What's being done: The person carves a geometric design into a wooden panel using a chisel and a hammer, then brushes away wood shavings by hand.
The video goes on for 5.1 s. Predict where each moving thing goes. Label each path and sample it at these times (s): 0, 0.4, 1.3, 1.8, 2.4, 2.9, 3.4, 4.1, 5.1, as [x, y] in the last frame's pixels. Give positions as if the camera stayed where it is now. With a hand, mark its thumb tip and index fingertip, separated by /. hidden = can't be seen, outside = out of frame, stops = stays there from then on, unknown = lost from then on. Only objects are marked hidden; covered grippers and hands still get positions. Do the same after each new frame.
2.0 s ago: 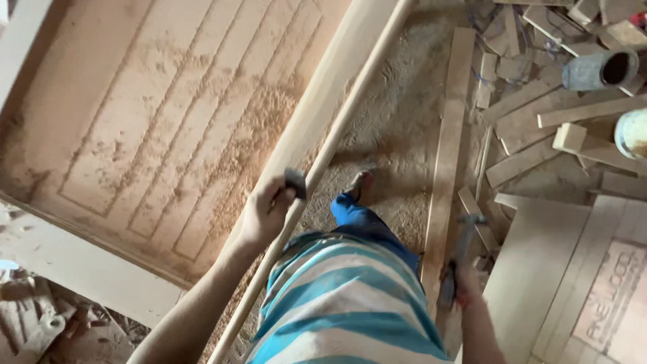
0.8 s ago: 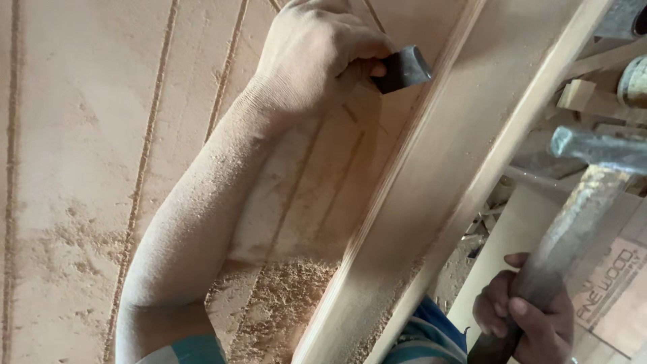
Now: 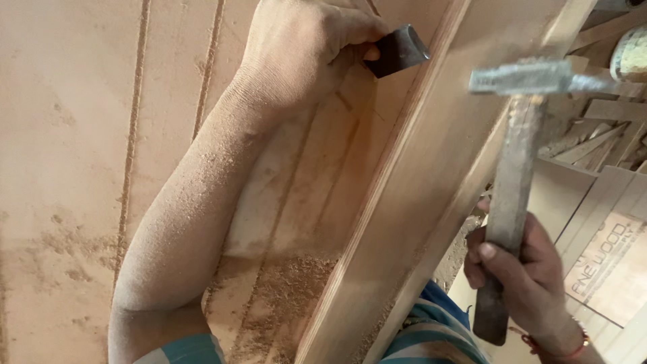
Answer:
flat dark metal chisel blade: [395, 52] [394, 53] [392, 48] [390, 53] [387, 58] [385, 62] [386, 64] [381, 67] [380, 81]
steel hammer with wooden handle: [511, 187] [531, 155] [500, 161] [521, 157] [496, 180] [476, 177] [500, 180] [483, 182] [490, 184]
left hand: [366, 44]/[377, 30] [361, 47]/[381, 25] [358, 43]/[381, 24] [351, 55]/[376, 30] [352, 56]/[377, 33] [358, 63]/[374, 40] [358, 61]/[371, 46] [361, 62]/[373, 43] [349, 60]/[366, 52]
right hand: [489, 248]/[483, 208] [497, 237]/[503, 211] [481, 228]/[485, 216] [488, 225]/[496, 207] [472, 245]/[472, 205] [451, 243]/[458, 211] [470, 250]/[481, 218] [460, 237]/[468, 207] [463, 237]/[463, 197]

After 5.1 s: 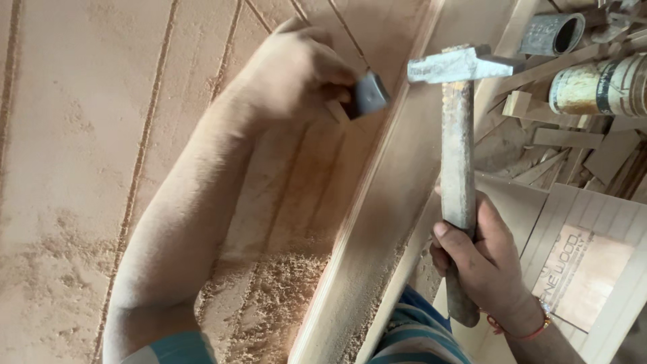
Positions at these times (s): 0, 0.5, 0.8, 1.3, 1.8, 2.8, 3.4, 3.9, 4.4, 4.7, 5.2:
flat dark metal chisel blade: [365, 95] [370, 84] [376, 67] [387, 36] [392, 42] [390, 40] [387, 43] [387, 44] [387, 39] [384, 47] [383, 47]
steel hammer with wooden handle: [458, 180] [462, 192] [452, 191] [461, 161] [466, 163] [469, 162] [472, 139] [494, 124] [490, 134] [470, 150] [472, 140]
right hand: [440, 226]/[437, 193] [445, 229]/[444, 209] [439, 231]/[437, 212] [447, 202]/[448, 186] [450, 203]/[449, 187] [453, 207]/[451, 188] [453, 196]/[452, 161] [464, 187]/[466, 156] [459, 186]/[459, 157] [450, 194]/[448, 165] [443, 194]/[447, 162]

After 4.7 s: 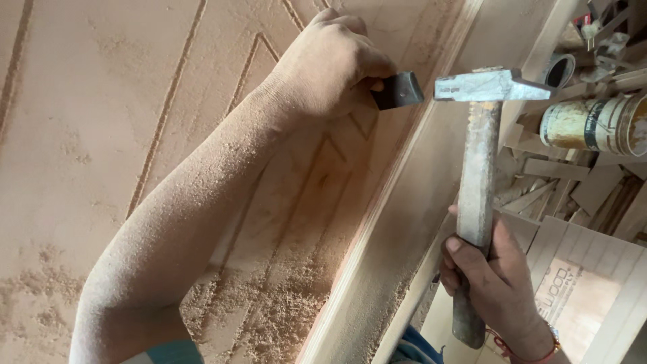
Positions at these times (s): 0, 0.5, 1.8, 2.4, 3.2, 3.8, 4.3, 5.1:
flat dark metal chisel blade: [396, 91] [395, 91] [394, 89] [392, 93] [395, 88] [391, 91] [360, 63] [369, 164]
steel hammer with wooden handle: [476, 197] [480, 189] [460, 209] [491, 193] [489, 204] [465, 197] [465, 177] [471, 175]
left hand: [371, 90]/[386, 75] [368, 89]/[384, 78] [373, 82]/[389, 69] [367, 89]/[383, 78] [367, 87]/[383, 72] [366, 88]/[382, 74] [330, 56]/[335, 57] [350, 161]/[363, 143]
right hand: [455, 241]/[453, 209] [449, 242]/[453, 208] [444, 244]/[442, 227] [461, 244]/[465, 216] [466, 244]/[463, 216] [446, 244]/[444, 215] [450, 222]/[443, 197] [448, 222]/[448, 198]

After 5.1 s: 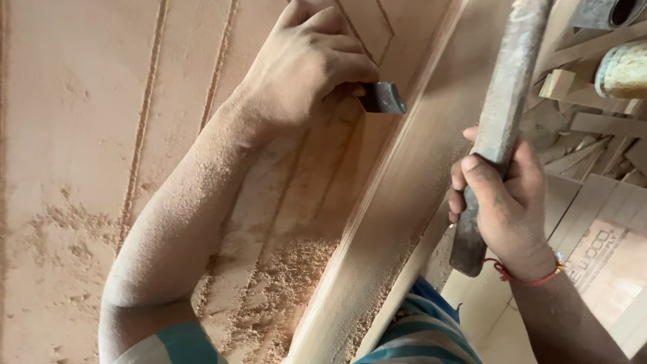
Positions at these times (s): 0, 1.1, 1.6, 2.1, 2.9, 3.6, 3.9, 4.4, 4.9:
flat dark metal chisel blade: [380, 98] [382, 94] [382, 92] [386, 78] [396, 115] [313, 277] [370, 98] [382, 91] [386, 91]
steel hammer with wooden handle: [500, 106] [511, 118] [514, 117] [517, 119] [522, 124] [521, 120] [527, 113] [530, 117] [519, 141]
left hand: [359, 96]/[374, 73] [358, 86]/[369, 72] [355, 83]/[365, 72] [351, 86]/[362, 72] [354, 113]/[352, 108] [299, 267]/[291, 271] [355, 87]/[359, 97] [360, 85]/[371, 68] [359, 79]/[371, 67]
right hand: [469, 162]/[471, 135] [477, 167]/[480, 137] [479, 168]/[483, 139] [477, 169]/[480, 140] [484, 167]/[489, 138] [486, 168]/[488, 144] [485, 166]/[489, 140] [488, 163]/[489, 138] [487, 174]/[488, 148]

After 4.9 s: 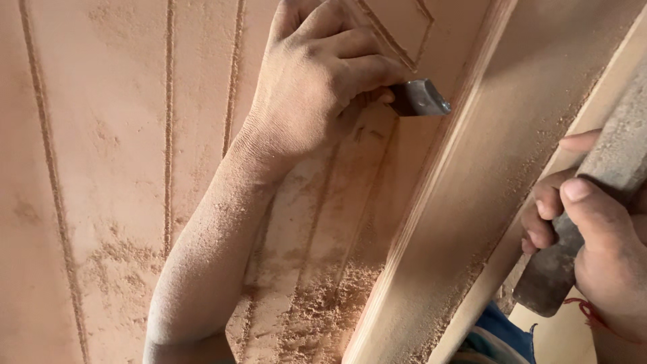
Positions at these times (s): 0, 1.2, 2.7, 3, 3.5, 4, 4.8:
flat dark metal chisel blade: [417, 99] [416, 101] [414, 98] [408, 102] [404, 108] stops
steel hammer with wooden handle: [622, 142] [621, 139] outside [579, 197] [548, 210] [558, 207] [524, 214]
left hand: [382, 88]/[394, 73] [380, 85]/[392, 75] [373, 92]/[391, 76] [375, 109]/[390, 82] [377, 117]/[388, 91] [379, 113]/[390, 86] [366, 116]/[388, 95]
right hand: [571, 190]/[571, 152] [568, 191]/[569, 152] [541, 293]/[548, 252] [534, 270]/[536, 231] [512, 277]/[509, 238] [517, 285]/[515, 237] [497, 281]/[501, 240]

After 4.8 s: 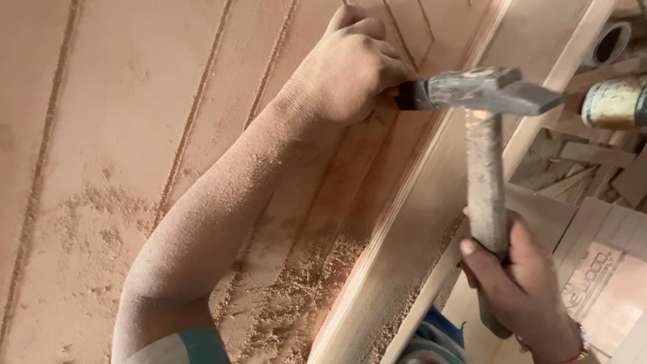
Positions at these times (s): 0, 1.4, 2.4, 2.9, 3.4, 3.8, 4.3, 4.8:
flat dark metal chisel blade: [413, 96] [411, 86] [410, 92] [411, 69] outside outside outside outside
steel hammer with wooden handle: [487, 194] [498, 196] [483, 201] [511, 160] [611, 2] outside outside outside
left hand: [383, 100]/[406, 84] [388, 91]/[405, 64] [387, 93]/[405, 72] [389, 74]/[396, 63] outside outside outside outside
right hand: [467, 247]/[469, 217] [474, 244]/[469, 219] [462, 244]/[459, 220] [487, 213]/[479, 188] [569, 52]/[574, 42] outside outside outside

